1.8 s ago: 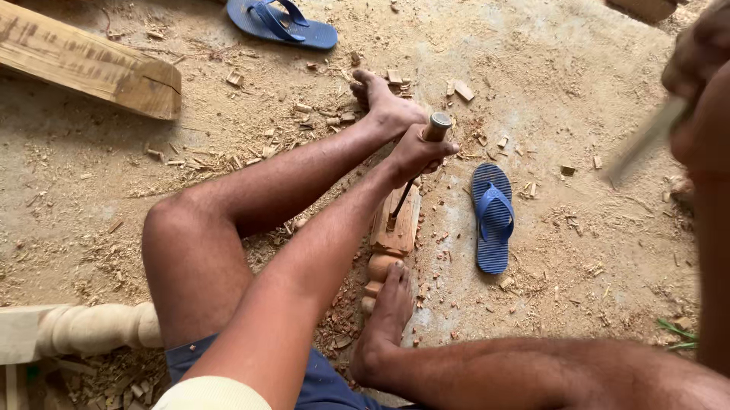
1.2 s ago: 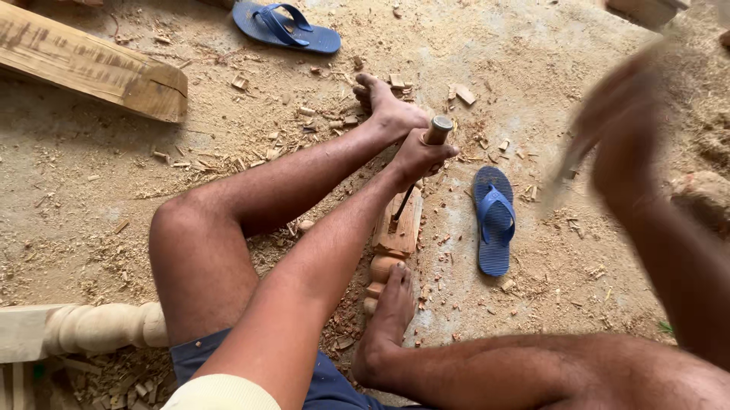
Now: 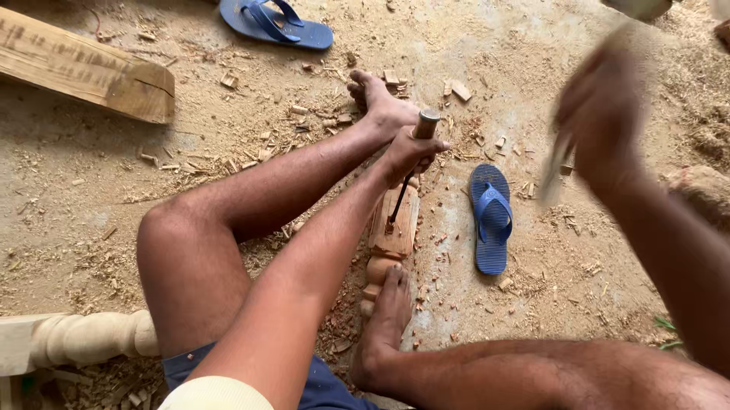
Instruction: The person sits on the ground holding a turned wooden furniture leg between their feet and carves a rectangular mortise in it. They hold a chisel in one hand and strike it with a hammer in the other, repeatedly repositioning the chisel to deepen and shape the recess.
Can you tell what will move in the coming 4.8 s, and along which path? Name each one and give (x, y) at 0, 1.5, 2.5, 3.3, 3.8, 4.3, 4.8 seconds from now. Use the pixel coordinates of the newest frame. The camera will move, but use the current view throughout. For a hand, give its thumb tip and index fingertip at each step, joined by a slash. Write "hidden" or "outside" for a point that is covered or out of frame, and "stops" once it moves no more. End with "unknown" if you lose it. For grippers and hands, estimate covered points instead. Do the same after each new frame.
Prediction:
wooden-handled chisel with metal cap: (413, 162) (414, 161) (413, 165) (393, 180) (414, 183) (412, 167) (402, 171)
steel claw hammer: (599, 80) (514, 118) (531, 108) (497, 226) (501, 230) (502, 233) (504, 236)
left hand: (447, 146)/(433, 149) (443, 139)/(434, 145) (442, 139)/(433, 146) (414, 150)/(406, 160) (442, 156)/(439, 162) (441, 136)/(441, 144) (428, 143)/(424, 152)
right hand: (568, 69)/(548, 101) (516, 118)/(523, 150) (526, 116)/(529, 145) (478, 221)/(474, 235) (478, 226)/(476, 246) stops

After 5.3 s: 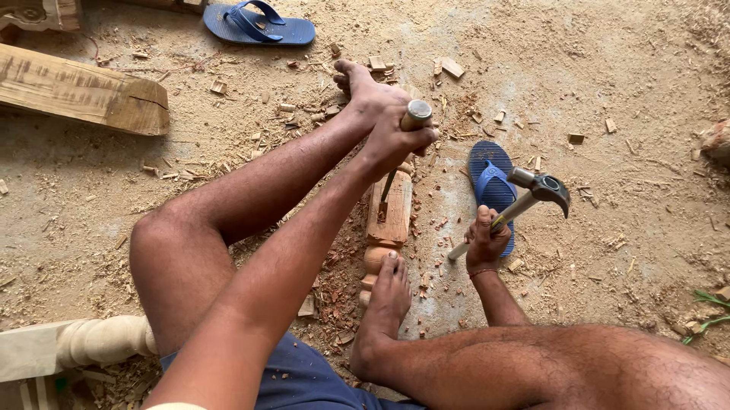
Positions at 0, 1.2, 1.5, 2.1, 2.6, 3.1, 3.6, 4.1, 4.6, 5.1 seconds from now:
steel claw hammer: (508, 215) (568, 124) (638, 110) (627, 68) (662, 46) (651, 39) (669, 29) (658, 38) (547, 81) (472, 118)
left hand: (436, 131)/(427, 131) (441, 130)/(426, 144) (437, 125)/(424, 140) (430, 131)/(418, 129) (430, 130)/(417, 131) (429, 130)/(416, 135) stops
right hand: (483, 206)/(480, 226) (537, 153)/(524, 181) (644, 71)/(602, 122) (590, 60)/(561, 106) (599, 40)/(555, 78) (573, 53)/(549, 103) (605, 29)/(571, 68) (536, 78)/(527, 116) (516, 92)/(498, 127) (497, 123)/(494, 147)

